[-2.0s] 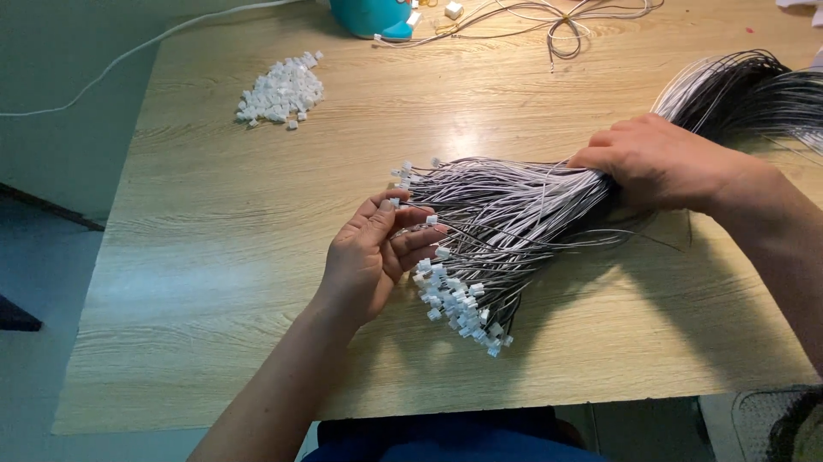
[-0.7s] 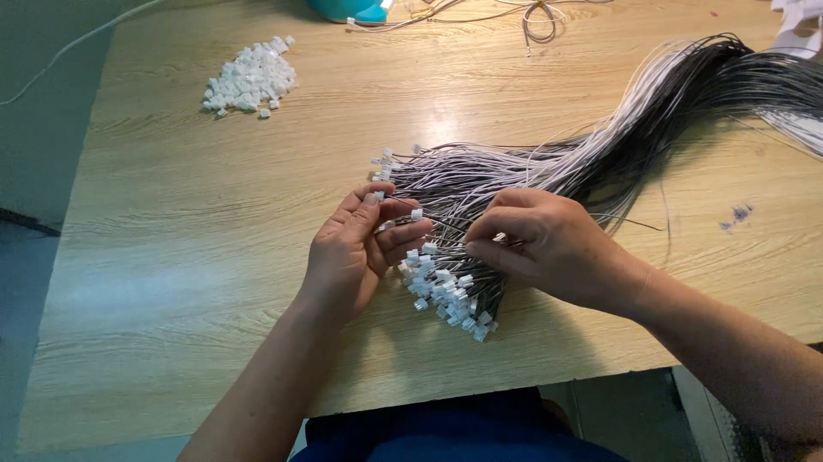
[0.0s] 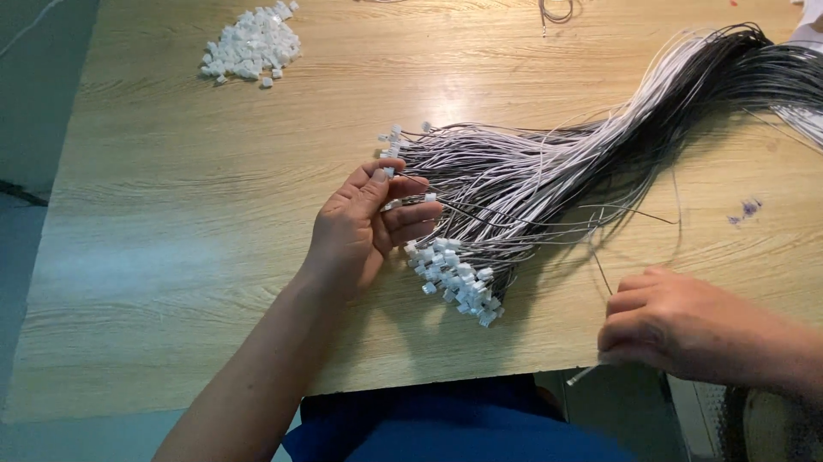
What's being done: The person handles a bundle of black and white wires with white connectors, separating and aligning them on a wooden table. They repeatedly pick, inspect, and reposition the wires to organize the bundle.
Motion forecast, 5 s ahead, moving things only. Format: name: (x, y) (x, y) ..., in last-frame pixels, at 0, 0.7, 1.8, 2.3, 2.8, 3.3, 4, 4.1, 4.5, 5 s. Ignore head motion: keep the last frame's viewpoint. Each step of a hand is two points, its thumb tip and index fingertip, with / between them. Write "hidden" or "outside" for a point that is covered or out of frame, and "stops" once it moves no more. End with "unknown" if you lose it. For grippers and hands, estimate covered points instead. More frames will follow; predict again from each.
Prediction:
right hand: (598, 354)/(603, 345) (521, 287)/(521, 280) (573, 294)/(575, 314) (551, 290)/(501, 275) (582, 287)/(528, 296) (559, 301)/(527, 292) (551, 299)/(564, 292) (555, 301)/(549, 279) (566, 316)/(532, 289) (567, 306)/(566, 310)

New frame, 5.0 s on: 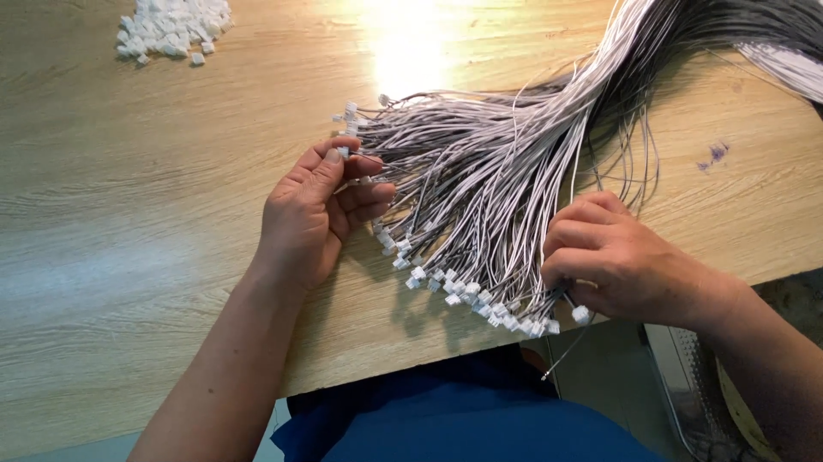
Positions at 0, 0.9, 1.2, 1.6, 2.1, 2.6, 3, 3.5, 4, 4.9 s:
bundle of black and white wires with white connectors: (562, 113) (574, 100) (566, 111) (566, 115) (565, 112) (563, 112) (572, 111) (575, 106) (558, 113) (579, 109)
left hand: (338, 156)/(354, 147) (335, 152)/(352, 144) (340, 156)/(354, 146) (345, 158)/(363, 144) (355, 182)/(374, 179) (367, 216)/(383, 217) (379, 238)/(392, 233) (380, 239)/(389, 237) (379, 234)/(395, 230) (346, 175)/(371, 176)
right hand: (548, 280)/(548, 286) (473, 232)/(465, 203) (458, 237)/(458, 209) (455, 241)/(471, 225) (447, 237)/(458, 208) (438, 236)/(427, 179) (426, 173)/(423, 152) (426, 147)/(434, 141) (580, 131)/(565, 122) (544, 246)/(510, 199)

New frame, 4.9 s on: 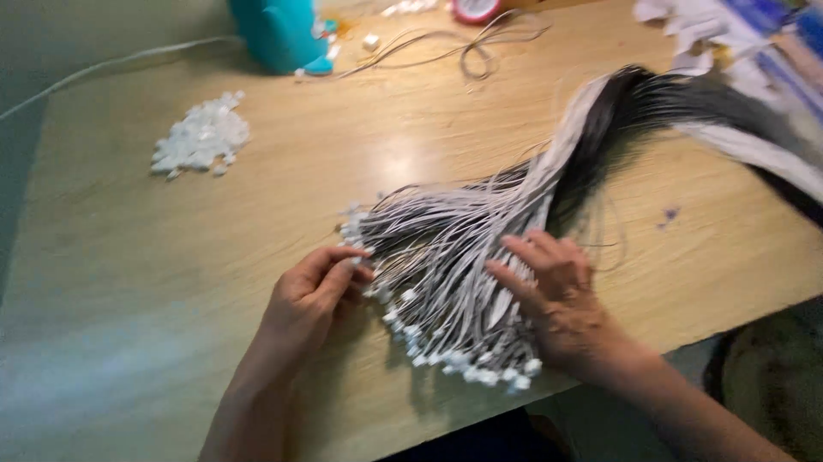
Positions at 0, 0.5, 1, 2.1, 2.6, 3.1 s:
bundle of black and white wires with white connectors: (540, 193) (544, 181) (568, 179) (543, 148) (570, 130) (561, 144)
left hand: (348, 261)/(370, 259) (327, 244)/(337, 239) (383, 316)/(386, 282) (386, 225)/(390, 200) (337, 168)/(365, 161) (393, 178)/(367, 134)
right hand: (531, 309)/(493, 271) (470, 319)/(439, 280) (652, 228)/(627, 159) (597, 129)/(577, 126) (644, 127)/(605, 128) (652, 136)/(641, 74)

